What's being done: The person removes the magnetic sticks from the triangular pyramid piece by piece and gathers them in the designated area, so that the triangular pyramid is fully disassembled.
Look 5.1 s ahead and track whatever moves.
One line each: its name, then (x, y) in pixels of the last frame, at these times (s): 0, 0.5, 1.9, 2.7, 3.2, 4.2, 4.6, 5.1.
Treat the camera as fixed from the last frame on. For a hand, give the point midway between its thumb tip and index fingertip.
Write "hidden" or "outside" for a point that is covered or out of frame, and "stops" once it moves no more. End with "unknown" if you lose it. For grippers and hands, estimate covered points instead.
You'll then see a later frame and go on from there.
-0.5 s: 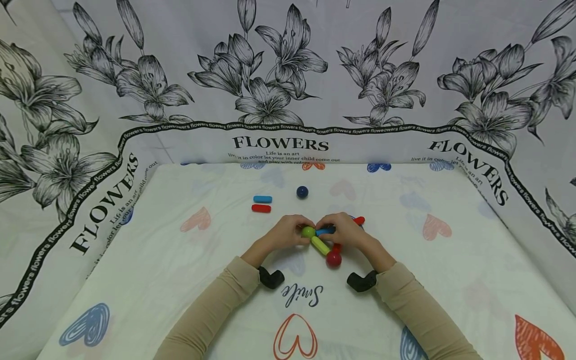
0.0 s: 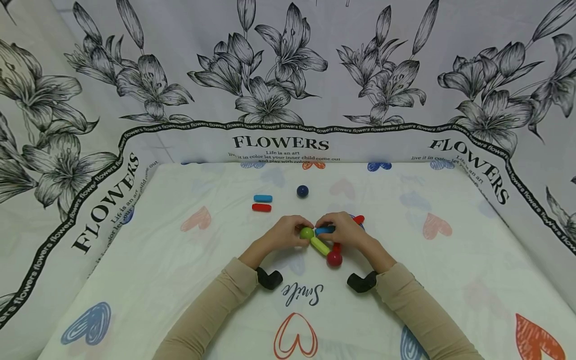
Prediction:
green magnetic ball: (307, 234) (306, 234) (305, 233) (297, 219) (290, 203) (287, 189) stops
red ball with two red sticks: (343, 232) (353, 220) (343, 222) stops
left hand: (305, 237) (304, 237) (305, 236) (294, 220) (287, 203) (283, 187) stops
right hand: (311, 234) (310, 240) (306, 244) stops

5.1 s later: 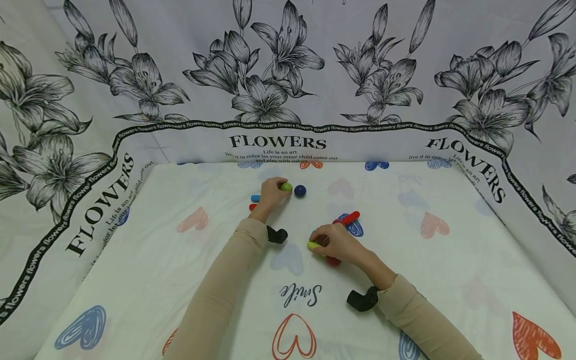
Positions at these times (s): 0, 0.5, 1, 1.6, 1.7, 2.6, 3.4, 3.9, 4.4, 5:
left hand: (283, 186) (283, 187) (279, 186) (281, 195) (282, 198) (309, 244) (316, 255) (313, 254) (308, 253) (307, 253)
right hand: (304, 249) (306, 249) (311, 250) (318, 256) (319, 257) (325, 263) (326, 263) (322, 261) (315, 260) (314, 260)

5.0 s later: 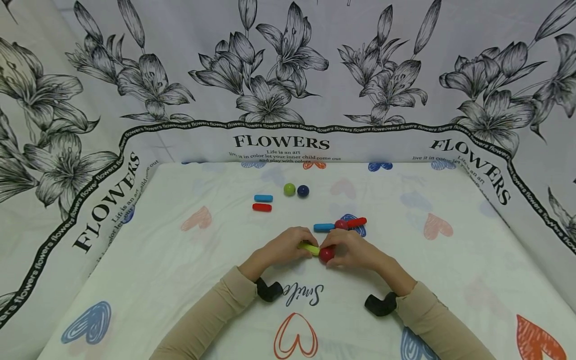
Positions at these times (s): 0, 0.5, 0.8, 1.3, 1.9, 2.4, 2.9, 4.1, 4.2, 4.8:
lime green magnetic stick: (311, 249) (311, 249) (311, 249) (298, 240) (281, 226) (269, 222) (263, 220) stops
blue magnetic stick: (324, 228) (324, 228) (323, 228) (327, 228) (327, 227) (327, 228) (328, 226) (338, 227) stops
red ball with two red sticks: (341, 225) (341, 225) (342, 225) (344, 226) (344, 225) (344, 226) (346, 226) (366, 239) stops
left hand: (309, 253) (309, 253) (309, 253) (295, 243) (279, 229) (268, 224) (260, 221) (256, 217) (256, 217) (274, 227)

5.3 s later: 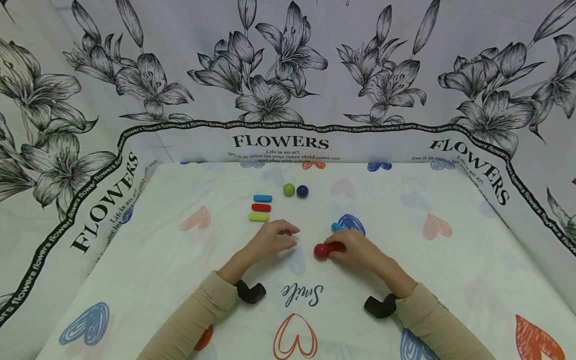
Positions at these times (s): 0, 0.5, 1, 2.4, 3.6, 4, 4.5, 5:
red magnetic ball: (321, 251) (320, 250) (319, 250) (313, 250) (306, 236) (304, 226) (299, 210) (308, 192)
red ball with two red sticks: (337, 247) (337, 247) (336, 247) (336, 248) (351, 245) stops
left hand: (291, 239) (307, 249) (315, 253) (312, 253) (304, 238) (302, 227) (296, 210) (305, 193)
right hand: (321, 252) (319, 253) (318, 253) (320, 254) (336, 248) (345, 247) (351, 248) (352, 247)

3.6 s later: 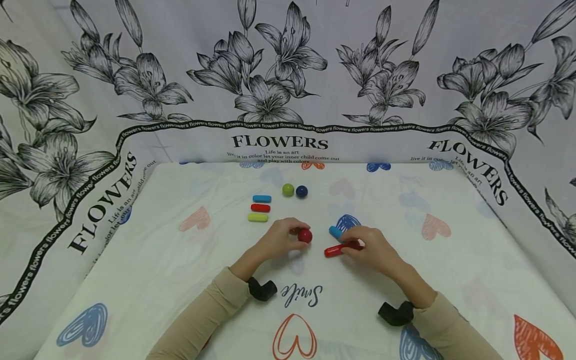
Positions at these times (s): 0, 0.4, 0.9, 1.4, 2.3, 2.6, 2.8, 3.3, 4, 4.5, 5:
red magnetic ball: (305, 236) (303, 226) (298, 210) (308, 193) (314, 187) (315, 189) stops
blue magnetic stick: (337, 233) (339, 234) (338, 234) (337, 235) (338, 235) (339, 235) (338, 236) (339, 235) (337, 237) (330, 244) (330, 243)
left hand: (303, 238) (301, 227) (296, 210) (305, 193) (311, 187) (312, 189) (313, 191) (313, 190) (305, 195) (319, 231) (329, 246)
right hand: (335, 248) (344, 247) (351, 248) (352, 248) (353, 248) (353, 248) (353, 248) (353, 248) (351, 247) (347, 248) (343, 249)

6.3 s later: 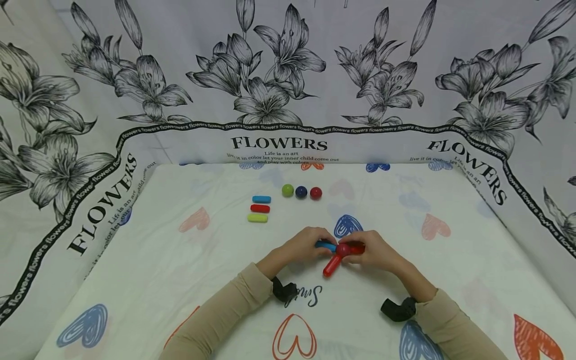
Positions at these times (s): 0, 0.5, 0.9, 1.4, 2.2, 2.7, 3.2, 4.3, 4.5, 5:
blue magnetic stick: (326, 246) (313, 237) (301, 232) (289, 228) (272, 226) (263, 227) (257, 229) stops
left hand: (329, 250) (316, 241) (304, 235) (293, 231) (273, 229) (264, 229) (258, 230) (256, 229) (256, 229) (267, 236)

